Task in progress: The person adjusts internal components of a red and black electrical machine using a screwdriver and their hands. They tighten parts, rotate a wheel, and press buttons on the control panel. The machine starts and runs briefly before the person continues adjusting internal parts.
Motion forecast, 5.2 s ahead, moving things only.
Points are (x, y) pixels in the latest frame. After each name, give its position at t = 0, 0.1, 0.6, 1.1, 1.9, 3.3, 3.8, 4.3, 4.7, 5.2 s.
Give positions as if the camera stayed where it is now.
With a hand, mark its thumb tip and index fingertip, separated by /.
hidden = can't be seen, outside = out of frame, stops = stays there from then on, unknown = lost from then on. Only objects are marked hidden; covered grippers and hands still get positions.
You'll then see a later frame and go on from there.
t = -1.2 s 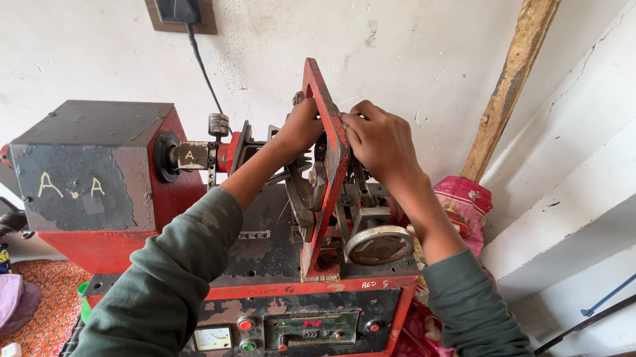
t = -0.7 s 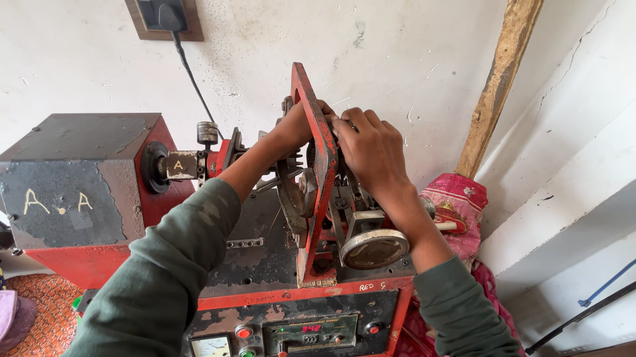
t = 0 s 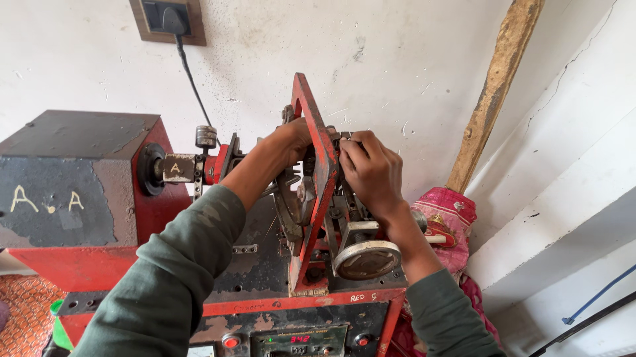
left hand: (334, 128)/(334, 138) (334, 129)/(334, 139) (338, 127)/(334, 139) (337, 128)/(333, 135) (334, 141)/(330, 145) (334, 135)/(332, 141) (338, 124)/(333, 134) (329, 140)/(322, 139) (331, 151)/(322, 143) (334, 152)/(327, 145)
right hand: (342, 148)/(344, 148) (341, 149)/(342, 148) (343, 148)/(345, 146) (341, 150)/(345, 153) (345, 160)/(349, 160) (352, 160)/(352, 154) (346, 159)/(347, 157) (346, 160)/(348, 158) (345, 161)/(349, 159) (348, 164)/(351, 162)

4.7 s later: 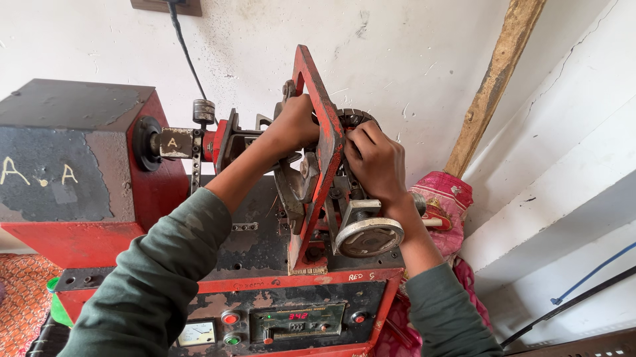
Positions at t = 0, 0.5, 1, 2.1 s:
left hand: (331, 130)/(323, 122) (335, 131)/(328, 124) (334, 132)/(328, 127) (340, 134)/(337, 121)
right hand: (346, 140)/(350, 138) (349, 143)/(353, 141) (344, 150)/(350, 141) (343, 165)/(340, 153)

